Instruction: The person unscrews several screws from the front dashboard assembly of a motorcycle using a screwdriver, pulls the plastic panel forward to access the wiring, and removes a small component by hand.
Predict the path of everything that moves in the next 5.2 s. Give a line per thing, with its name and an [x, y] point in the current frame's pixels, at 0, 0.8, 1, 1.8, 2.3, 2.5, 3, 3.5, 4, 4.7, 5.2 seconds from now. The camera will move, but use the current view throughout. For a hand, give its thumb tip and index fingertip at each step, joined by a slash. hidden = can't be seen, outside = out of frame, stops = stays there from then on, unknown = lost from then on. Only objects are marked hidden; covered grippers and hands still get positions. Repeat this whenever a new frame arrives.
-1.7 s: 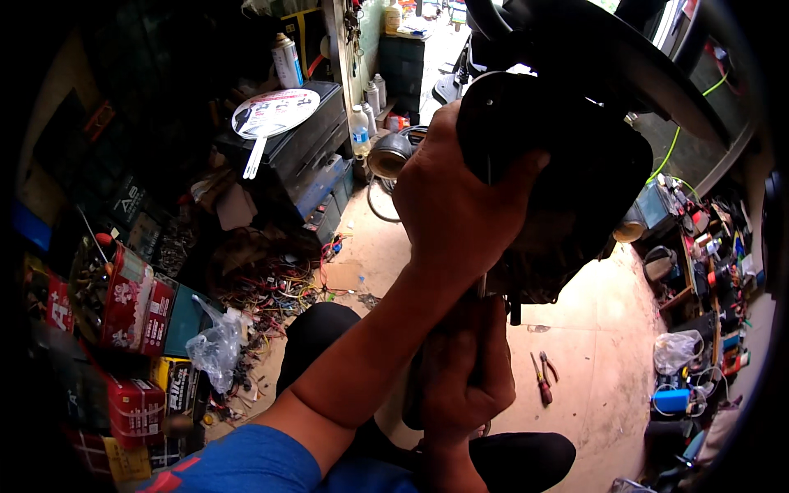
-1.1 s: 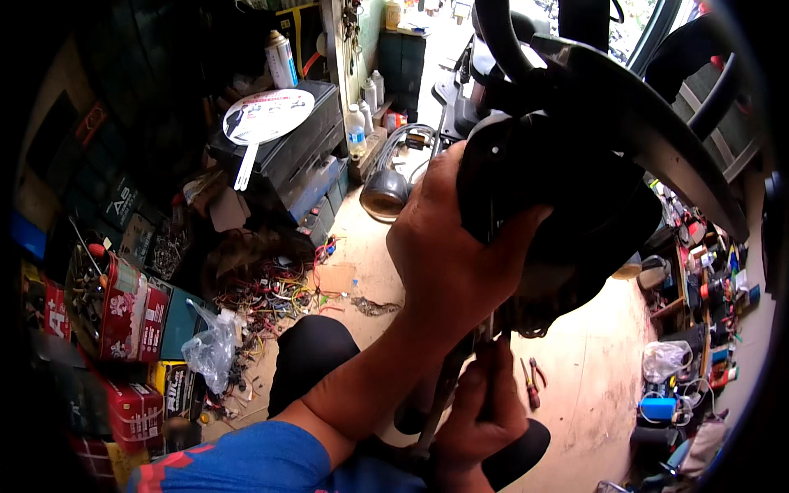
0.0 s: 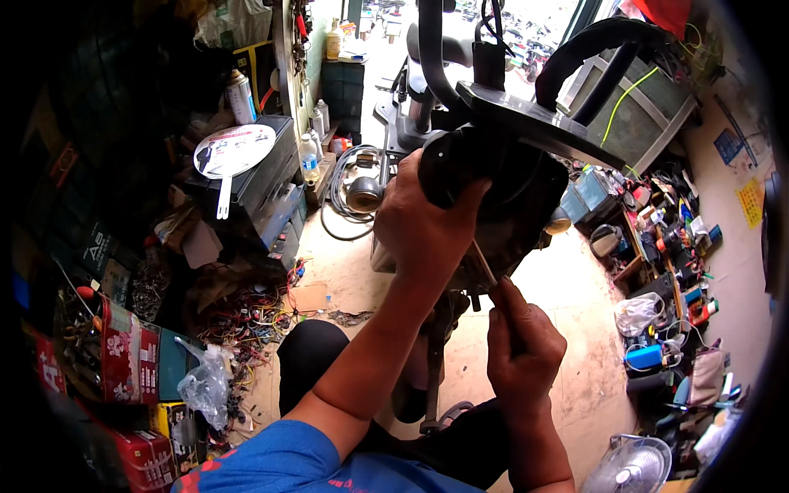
red-handled screwdriver: [489, 276] [539, 235] [543, 213] [564, 198] [547, 198] [544, 189] [547, 195] [546, 200] [545, 196] [547, 195] [572, 194]
black scooter dashboard and handlebar assembly: [499, 197] [493, 193] [487, 198] [498, 197] [488, 194] stops
left hand: [480, 184]/[431, 153] [476, 180]/[430, 149] [476, 183]/[432, 154] [477, 184]/[443, 157] [471, 182]/[428, 155] [461, 184]/[428, 155] [473, 184]/[431, 156] [474, 184]/[431, 154] [473, 186]/[434, 149] [471, 185]/[429, 155] [466, 181]/[425, 156]
right hand: [496, 316]/[504, 280] [570, 281]/[571, 245] [584, 257]/[572, 221] [614, 225]/[617, 199] [664, 234]/[658, 234] [658, 207]/[648, 179] [647, 272]/[657, 245] [634, 270]/[650, 277] [650, 233]/[646, 202] [659, 229]/[651, 249] [660, 196]/[661, 178]

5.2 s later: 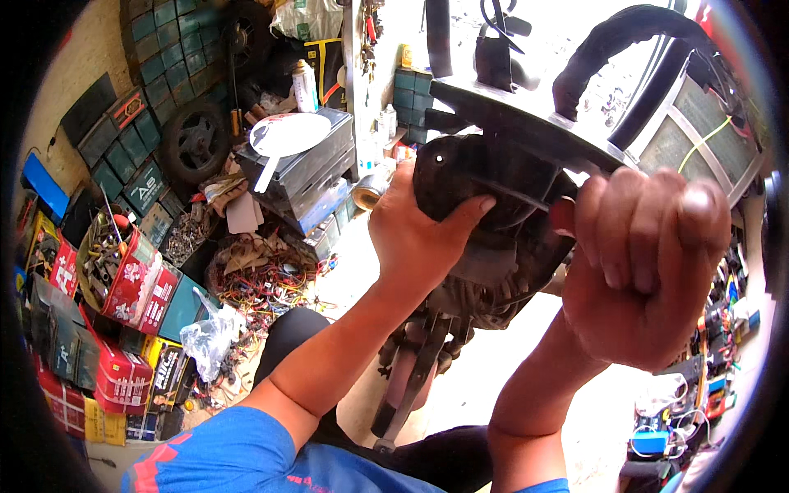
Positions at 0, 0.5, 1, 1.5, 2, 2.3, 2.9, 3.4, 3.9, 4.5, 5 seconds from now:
red-handled screwdriver: [549, 210] [525, 198] [534, 204] [552, 214] [549, 239] [544, 239] [540, 239] [527, 211] [523, 216] [516, 215] [542, 338]
black scooter dashboard and handlebar assembly: [499, 216] [501, 226] [505, 227] [501, 215] [498, 217] [497, 214] [505, 221] [505, 223] [499, 223] [491, 224] [506, 231]
left hand: [483, 200]/[444, 166] [491, 201]/[446, 166] [497, 204]/[451, 163] [497, 209]/[444, 166] [493, 204]/[442, 162] [487, 204]/[441, 160] [486, 203]/[444, 158] [487, 199]/[445, 163] stops
right hand: [687, 234]/[685, 196] [638, 139]/[618, 91] [590, 262]/[551, 206] [618, 250]/[569, 204] [599, 306]/[561, 241] [596, 304]/[566, 244] [588, 294]/[556, 234] [563, 274]/[547, 220] [559, 275]/[547, 226] [588, 280]/[568, 229] [551, 403]/[570, 353]

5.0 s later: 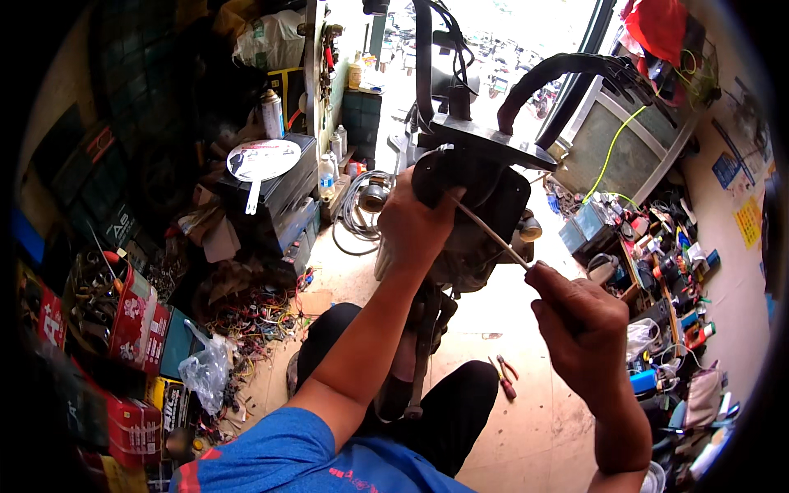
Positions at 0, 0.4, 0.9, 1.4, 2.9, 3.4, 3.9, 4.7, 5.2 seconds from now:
red-handled screwdriver: [519, 260] [483, 245] [486, 247] [560, 325] [506, 336] [500, 314] [496, 310] [377, 138] [341, 136]
black scooter dashboard and handlebar assembly: [475, 212] [472, 210] [472, 210] [472, 211] [457, 207] [457, 207] [457, 207] [458, 208] [466, 197]
left hand: [458, 190]/[424, 167] [460, 191]/[424, 167] [461, 191]/[425, 169] [460, 193]/[423, 172] [367, 164]/[410, 161] [370, 181]/[402, 169] [369, 180]/[369, 167] [438, 259]/[428, 207] [441, 242]/[439, 194]
right hand: [538, 302]/[538, 262] [501, 275]/[503, 246] [507, 280]/[504, 255] [542, 357]/[530, 326] [469, 374]/[476, 350] [480, 353]/[502, 329] [499, 369]/[528, 343] [330, 105]/[347, 19] [326, 111]/[334, 73]

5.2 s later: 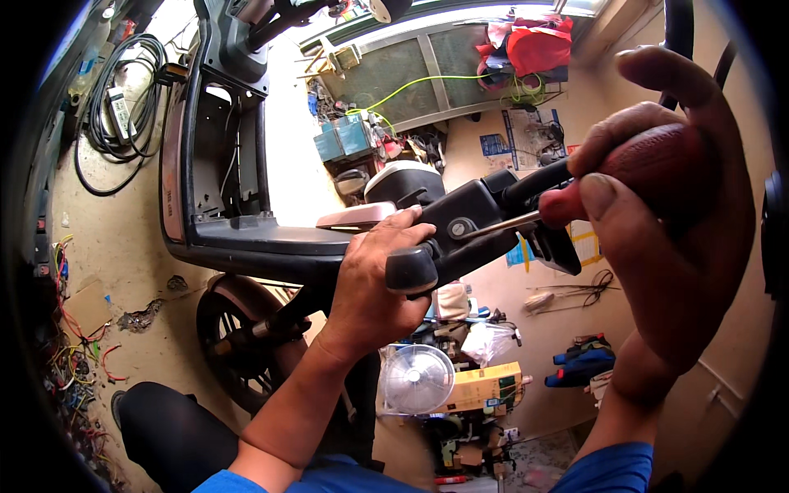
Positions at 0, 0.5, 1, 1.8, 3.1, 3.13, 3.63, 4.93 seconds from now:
red-handled screwdriver: [538, 217] [508, 223] [470, 327] [538, 242] [504, 301] [498, 296] [487, 273] [585, 238]
left hand: [423, 287]/[433, 229] [427, 282]/[429, 232] [424, 286]/[431, 237] [430, 289]/[433, 236] [433, 286]/[442, 248] [432, 285]/[440, 247] [423, 282]/[430, 240] [451, 295]/[442, 239]
right hand: [603, 191]/[618, 64] [492, 220]/[508, 153] [472, 416]/[475, 428] [620, 262]/[652, 196] [545, 368]/[530, 338] [542, 364]/[526, 332] [519, 329]/[521, 332] [641, 273]/[658, 230]

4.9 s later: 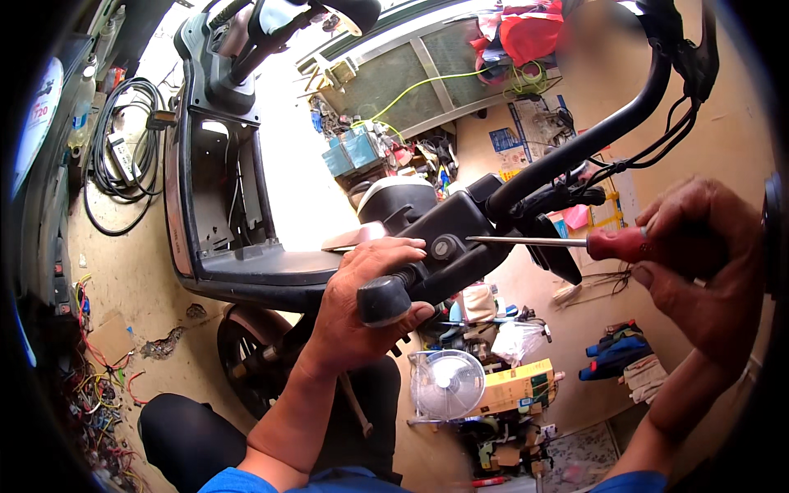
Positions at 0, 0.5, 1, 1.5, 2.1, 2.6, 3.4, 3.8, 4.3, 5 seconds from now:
red-handled screwdriver: [573, 243] [561, 231] [542, 242] [552, 229] [416, 219] [427, 118] [536, 298] [534, 339] [448, 332] [432, 308]
black scooter dashboard and handlebar assembly: [446, 256] [443, 251] [442, 250] [441, 255] [442, 251] [447, 255] [445, 253] [433, 256] [423, 252] [420, 267]
left hand: [435, 313]/[421, 256] [435, 315]/[425, 256] [435, 315]/[424, 271] [425, 300]/[422, 275] [433, 302]/[404, 252] [419, 302]/[402, 263] [411, 298]/[401, 269] [413, 300]/[391, 271] [380, 319]/[356, 289] [406, 270]/[441, 240]
right hand: [645, 278]/[660, 227] [650, 247]/[659, 234] [630, 266]/[670, 188] [706, 142]/[682, 72] outside [294, 48]/[358, 46] [679, 416]/[642, 416] [608, 389]/[612, 379] [515, 340]/[503, 320] [447, 335]/[439, 315]

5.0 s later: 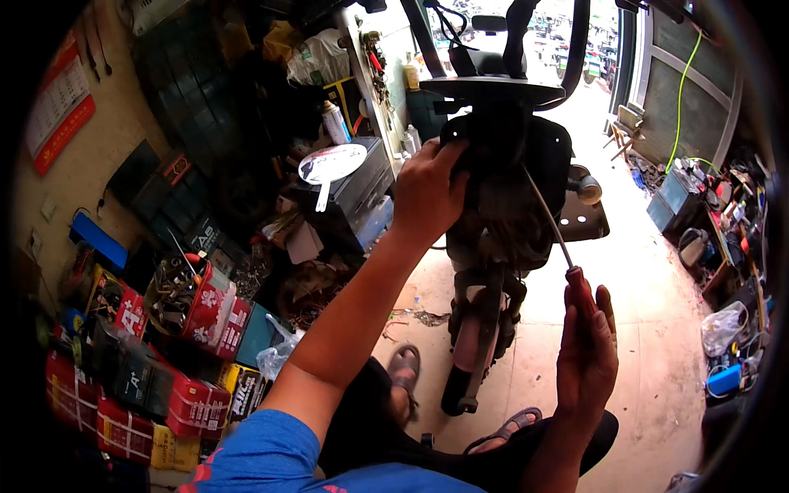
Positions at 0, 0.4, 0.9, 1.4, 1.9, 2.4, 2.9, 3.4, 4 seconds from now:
red-handled screwdriver: [566, 253] [570, 264] [567, 265] [557, 253] [543, 244] [545, 244] [529, 245] [599, 269] [632, 295]
left hand: [464, 174]/[463, 142] [469, 168]/[464, 146] [477, 168]/[478, 141] [474, 167]/[485, 138] [458, 173]/[472, 146] [460, 169]/[452, 135] [465, 167]/[456, 135] [452, 179]/[436, 141] [393, 189]/[394, 186]
right hand: [602, 314]/[600, 283] [602, 322]/[595, 289] [603, 309]/[581, 280] [589, 304]/[582, 276] [561, 291]/[569, 271] [546, 296]/[564, 265] [540, 295]/[549, 255] [575, 294]/[576, 304] [596, 303]/[596, 312]

